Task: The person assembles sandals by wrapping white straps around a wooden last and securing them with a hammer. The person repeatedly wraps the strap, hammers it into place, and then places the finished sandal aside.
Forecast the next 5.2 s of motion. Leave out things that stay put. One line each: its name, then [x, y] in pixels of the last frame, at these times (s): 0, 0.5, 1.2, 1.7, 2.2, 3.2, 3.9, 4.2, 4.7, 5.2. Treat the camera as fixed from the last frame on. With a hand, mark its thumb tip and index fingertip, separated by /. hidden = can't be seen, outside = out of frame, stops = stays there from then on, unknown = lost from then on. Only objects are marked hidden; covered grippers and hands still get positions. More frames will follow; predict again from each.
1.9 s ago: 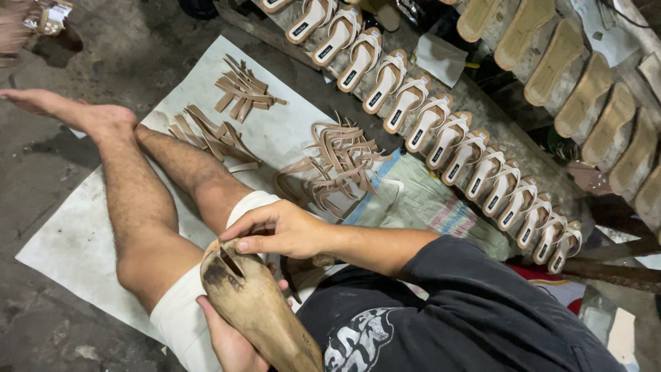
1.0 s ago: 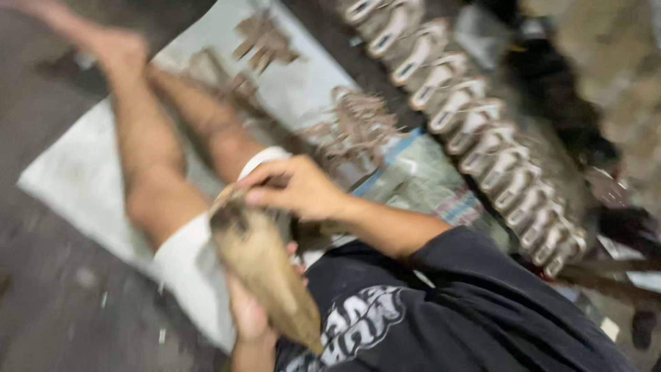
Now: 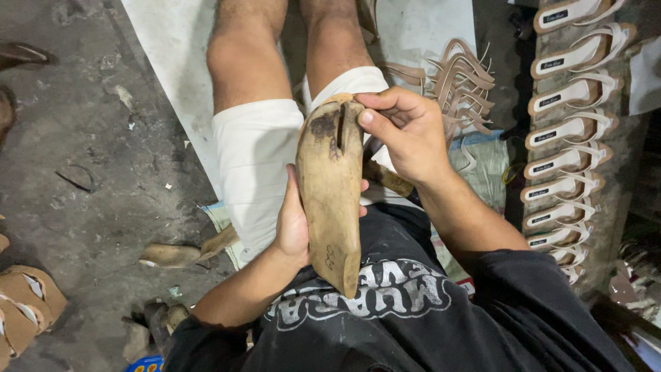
wooden shoe last with tan insole: [332, 191] [328, 186] [294, 153] [286, 149] [289, 161] [315, 181] [316, 178] [300, 161] [296, 130] [294, 120]
long curved white strap: hidden hidden hidden hidden [519, 48] [317, 134] [317, 140] [295, 125] [290, 111] [289, 107]
left hand: [284, 167]/[350, 164] [324, 166]/[318, 131] [282, 128]/[286, 104] [274, 132]/[283, 111] [275, 134]/[282, 114] [312, 153]/[305, 110] [313, 153]/[301, 119] [289, 132]/[280, 102] [286, 112]/[279, 102] [286, 109]/[280, 100]
right hand: [363, 116]/[361, 101] [350, 120]/[341, 106] [451, 80]/[471, 86] [458, 95]/[472, 93] [497, 77]/[505, 70] [355, 162]/[361, 175] [388, 122]/[378, 134] [410, 27]/[404, 31] outside/[410, 0] outside

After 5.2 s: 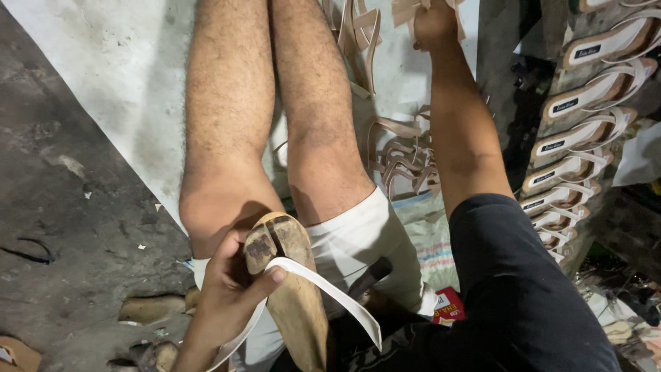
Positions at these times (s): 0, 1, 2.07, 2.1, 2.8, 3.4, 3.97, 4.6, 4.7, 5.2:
wooden shoe last with tan insole: [292, 289] [300, 308] outside outside outside outside outside outside stops
long curved white strap: [284, 263] [291, 277] [332, 365] [331, 367] outside outside outside outside stops
short white strap: hidden [405, 35] [430, 305] [442, 293] [450, 356] outside outside outside outside outside
left hand: [281, 271]/[270, 247] [288, 288]/[277, 259] outside/[319, 333] outside/[319, 336] outside/[326, 361] outside/[334, 371] outside outside/[339, 362] outside/[342, 368] outside/[341, 355]
right hand: [419, 5]/[422, 3] [423, 10]/[416, 3] [443, 331]/[443, 325] [437, 315]/[439, 308] [480, 367]/[466, 361] outside outside outside outside outside

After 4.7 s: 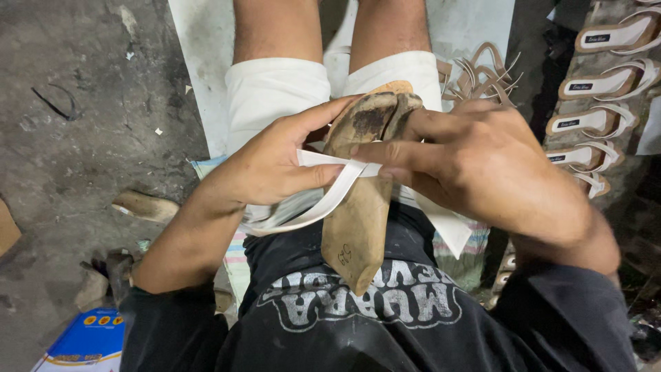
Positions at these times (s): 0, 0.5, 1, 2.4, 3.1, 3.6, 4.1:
wooden shoe last with tan insole: [359, 186] [360, 190] [363, 193] [362, 188] [351, 199] [353, 205] [379, 212]
long curved white strap: [353, 168] [357, 168] [359, 169] [360, 154] [332, 173] [342, 179] [380, 190]
short white strap: [325, 160] [317, 153] [320, 150] [388, 163] [370, 179] [368, 184] [399, 198]
left hand: [343, 174]/[366, 100] [343, 170]/[363, 109] [344, 164]/[367, 108] [350, 163]/[355, 112] [319, 176]/[325, 134] [328, 187]/[332, 146] [368, 205]/[380, 119]
right hand: [385, 181]/[350, 148] [401, 163]/[342, 145] [403, 180]/[357, 137] [413, 157]/[420, 144] [402, 156]/[391, 149] [390, 161]/[387, 146] [417, 191]/[401, 157]

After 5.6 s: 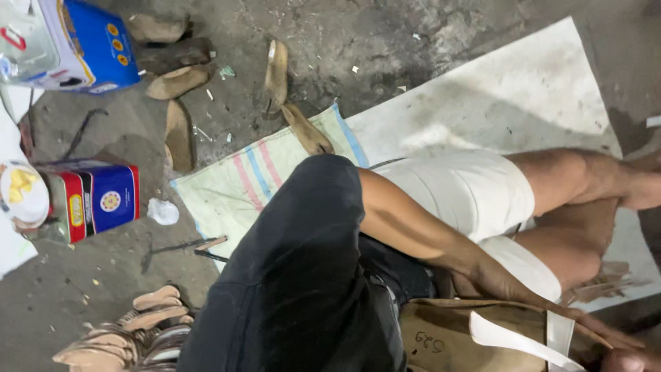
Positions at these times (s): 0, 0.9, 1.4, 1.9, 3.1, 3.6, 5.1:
wooden shoe last with tan insole: [491, 336] [513, 289] [522, 302] [510, 325] [503, 347] outside [502, 250]
long curved white strap: [522, 343] [549, 272] [546, 292] [538, 313] [531, 361] outside [481, 258]
short white strap: [559, 336] [548, 292] [547, 311] [578, 319] outside outside [510, 247]
left hand: [581, 326]/[573, 319] [528, 275]/[515, 256] [512, 292]/[500, 270] [504, 280]/[489, 277] [500, 319]/[487, 312] [483, 370]/outside [503, 252]/[519, 241]

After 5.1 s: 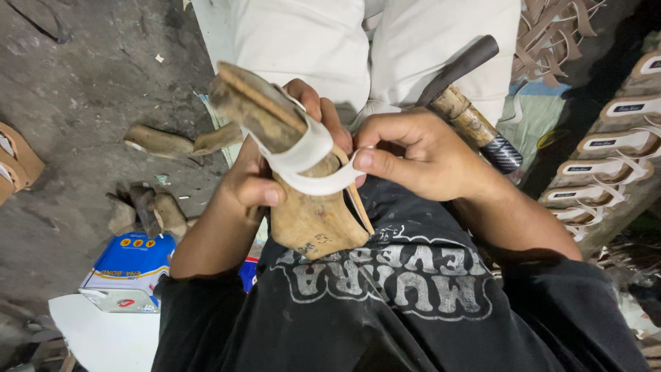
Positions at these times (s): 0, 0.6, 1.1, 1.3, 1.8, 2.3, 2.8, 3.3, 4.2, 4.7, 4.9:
wooden shoe last with tan insole: [294, 170] [367, 79] outside outside outside outside outside outside outside outside outside
long curved white strap: [310, 182] [341, 155] outside outside outside outside outside outside outside outside outside
short white strap: [299, 153] [343, 80] outside outside outside outside outside [476, 15] outside outside outside
hammer with wooden handle: [467, 119] [467, 119] [451, 113] [462, 123] [477, 29] [477, 39] [499, 57] [600, 96] [637, 129] [651, 141] [450, 46]
left hand: [280, 190]/[317, 112] [308, 137]/outside outside outside outside outside outside outside outside outside outside
right hand: [360, 164]/[363, 170] [382, 185]/[343, 109] [430, 143]/[459, 88] [464, 153]/[487, 108] [505, 78]/[458, 74] [502, 82]/[455, 102] [512, 125]/[468, 122] [507, 141]/[476, 128] [521, 156]/[508, 154] [652, 189]/[608, 149] [489, 96]/[461, 95]

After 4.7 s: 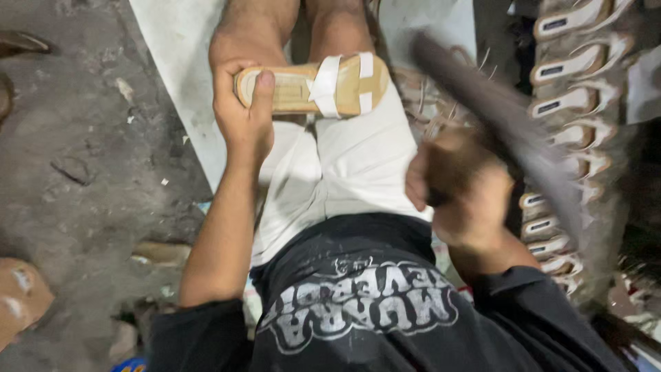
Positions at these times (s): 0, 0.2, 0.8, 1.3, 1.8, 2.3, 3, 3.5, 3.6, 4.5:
wooden shoe last with tan insole: [312, 87] [312, 84] [315, 83] [291, 67] [303, 81] [304, 90] [300, 88] [302, 90] [305, 94] [286, 146]
long curved white strap: [325, 86] [322, 84] [325, 82] hidden hidden hidden hidden hidden hidden [250, 137]
short white strap: [366, 74] [365, 71] [367, 65] [346, 72] [350, 72] [356, 76] [353, 81] [354, 83] [357, 86] [272, 107]
hammer with wooden handle: [485, 145] [352, 125] [372, 117] [587, 210] [388, 123] [395, 113] [582, 120] [634, 150] [604, 159] hidden
left hand: [266, 74]/[253, 66] [267, 73]/[252, 65] [276, 69]/[253, 51] [322, 91]/[322, 32] [310, 88]/[325, 43] [332, 70]/[331, 50] [321, 73]/[326, 52] [321, 75]/[326, 56] [326, 76]/[329, 57] [149, 187]/[260, 81]
right hand: [464, 160]/[438, 148] [363, 138]/[359, 147] [383, 143]/[367, 143] [523, 195]/[485, 157] [433, 115]/[391, 137] [402, 105]/[380, 130] [561, 133]/[500, 120] [632, 169]/[578, 137] [612, 202]/[616, 125] [343, 201]/[351, 153]

